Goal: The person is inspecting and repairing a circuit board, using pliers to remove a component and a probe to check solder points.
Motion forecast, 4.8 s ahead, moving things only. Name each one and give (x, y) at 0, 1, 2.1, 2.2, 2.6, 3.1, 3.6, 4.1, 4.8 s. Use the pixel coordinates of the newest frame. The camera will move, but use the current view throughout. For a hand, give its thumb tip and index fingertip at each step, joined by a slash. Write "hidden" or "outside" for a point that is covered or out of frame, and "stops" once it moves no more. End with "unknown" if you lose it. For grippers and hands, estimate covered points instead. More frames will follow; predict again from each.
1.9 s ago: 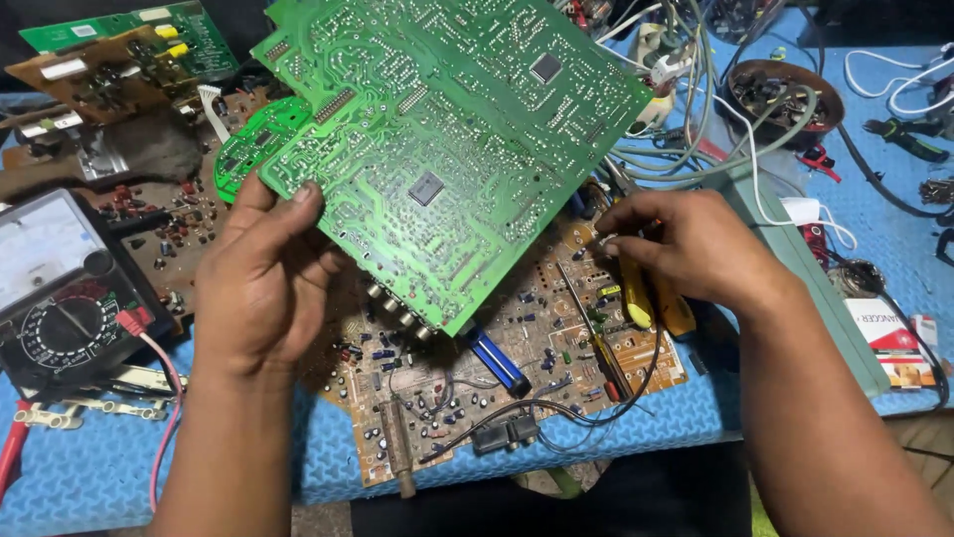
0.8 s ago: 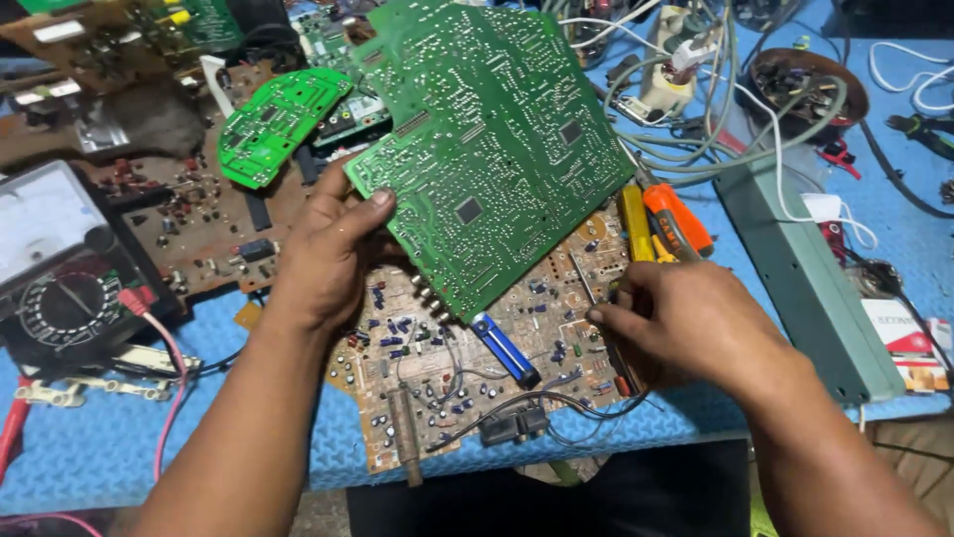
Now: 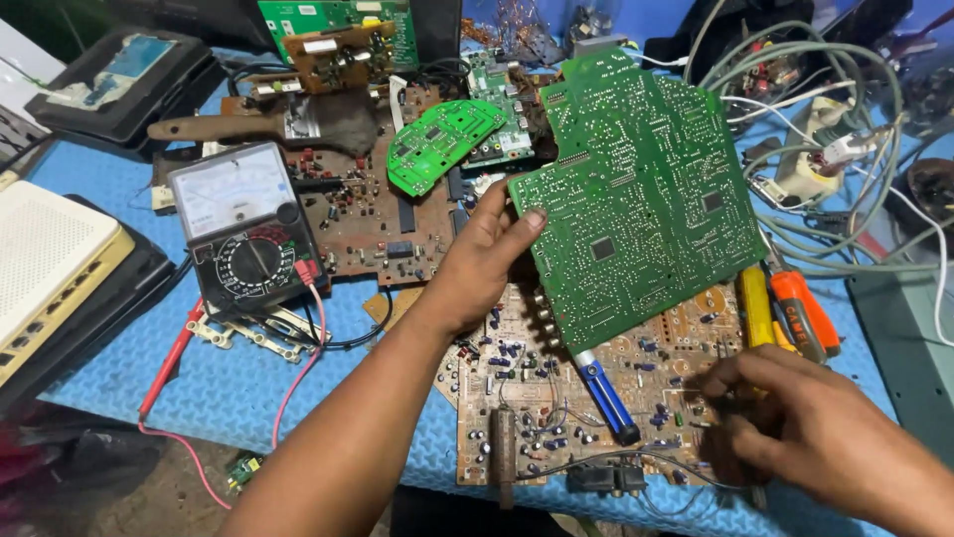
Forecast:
large green circuit board: (638, 201) (666, 188) (665, 169) (666, 171) stops
amber-handled screwdriver: (756, 455) (807, 185) (689, 253) (671, 272) (668, 253) (663, 250) (663, 249) (663, 245) (666, 241)
left hand: (542, 218)/(530, 166) (561, 176)/(573, 126) (554, 171)/(568, 125) (554, 170)/(571, 123) (556, 171)/(569, 127) stops
right hand: (728, 433)/(704, 393) (814, 184)/(795, 190) (614, 253)/(640, 230) (607, 255)/(626, 244) (602, 242)/(604, 229) stops

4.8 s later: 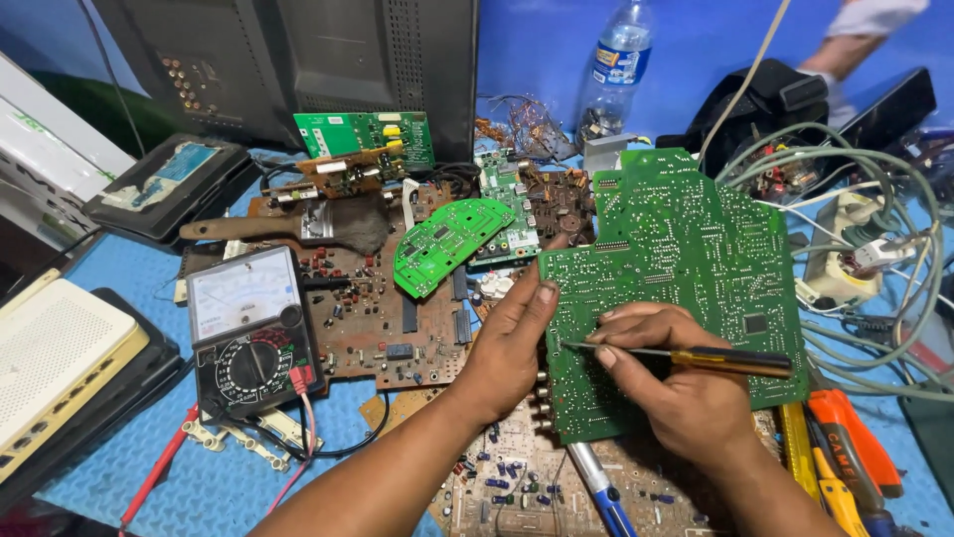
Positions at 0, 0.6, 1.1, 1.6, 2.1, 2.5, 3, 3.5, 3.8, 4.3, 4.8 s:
amber-handled screwdriver: (678, 355) (678, 356) (674, 367) (681, 364) (669, 374) stops

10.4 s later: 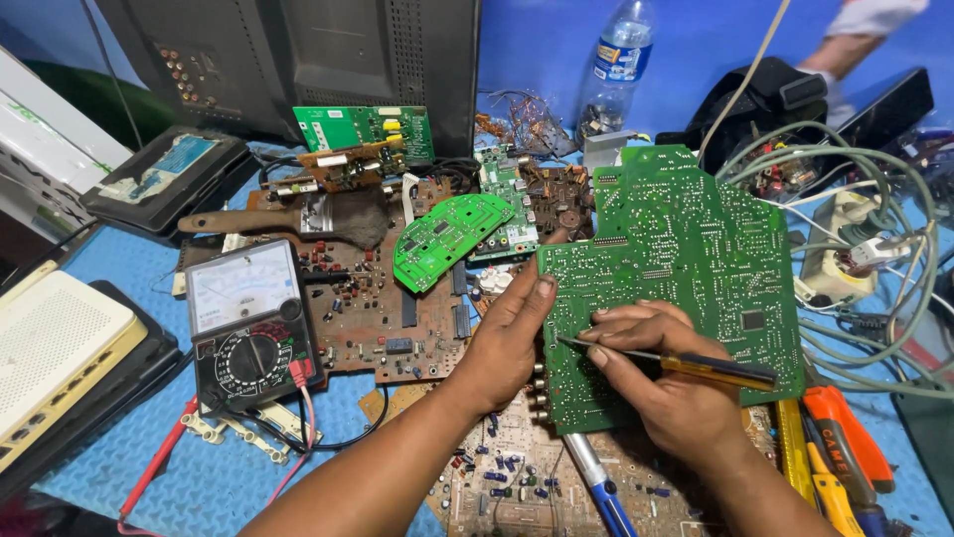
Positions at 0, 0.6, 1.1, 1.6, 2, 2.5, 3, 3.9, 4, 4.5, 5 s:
amber-handled screwdriver: (669, 359) (669, 357) (670, 356) (672, 354) (673, 354) (671, 358) (690, 351) (661, 414) (654, 415) (600, 411) (593, 409)
left hand: (551, 281)/(566, 235) (552, 280)/(565, 234) (551, 280)/(570, 234) (550, 280)/(569, 234) (551, 278)/(569, 233) (551, 281)/(569, 235) (550, 279)/(568, 234) (572, 314)/(562, 236) (579, 320)/(574, 274) (564, 312)/(544, 312) (554, 318)/(550, 310)
right hand: (593, 356)/(609, 351) (594, 354)/(606, 349) (595, 354)/(608, 346) (596, 357)/(609, 351) (600, 350)/(610, 344) (598, 346)/(611, 343) (611, 351)/(626, 344) (596, 431)/(634, 372) (589, 422)/(629, 374) (567, 416)/(580, 372) (559, 422)/(575, 373)

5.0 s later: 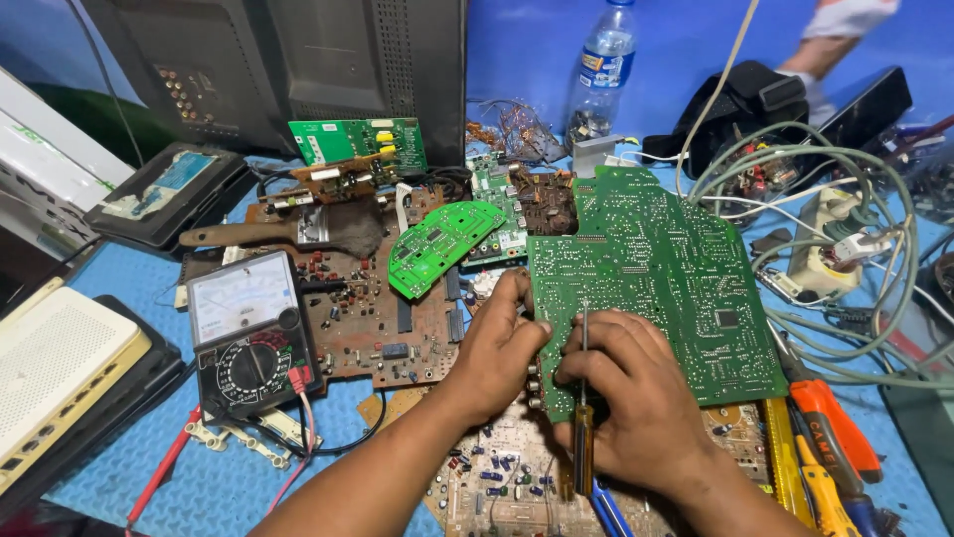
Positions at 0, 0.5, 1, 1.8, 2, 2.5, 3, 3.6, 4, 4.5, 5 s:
amber-handled screwdriver: (583, 407) (583, 410) (582, 410) (711, 363) (691, 364) (664, 391) (649, 390) (653, 383) (655, 389) (659, 380) (658, 381)
left hand: (544, 320)/(540, 313) (554, 316)/(539, 315) (542, 314)/(532, 313) (532, 329)/(525, 305) (539, 349)/(535, 314) (555, 347)/(542, 334) (550, 345)/(539, 329) (545, 346)/(532, 333) (548, 351)/(539, 335) stops
right hand: (550, 421)/(565, 373) (546, 425)/(563, 374) (542, 435)/(549, 368) (669, 332)/(643, 304) (643, 335)/(619, 309) (604, 368)/(606, 356) (580, 362)/(590, 351) (582, 357)/(601, 360) stops

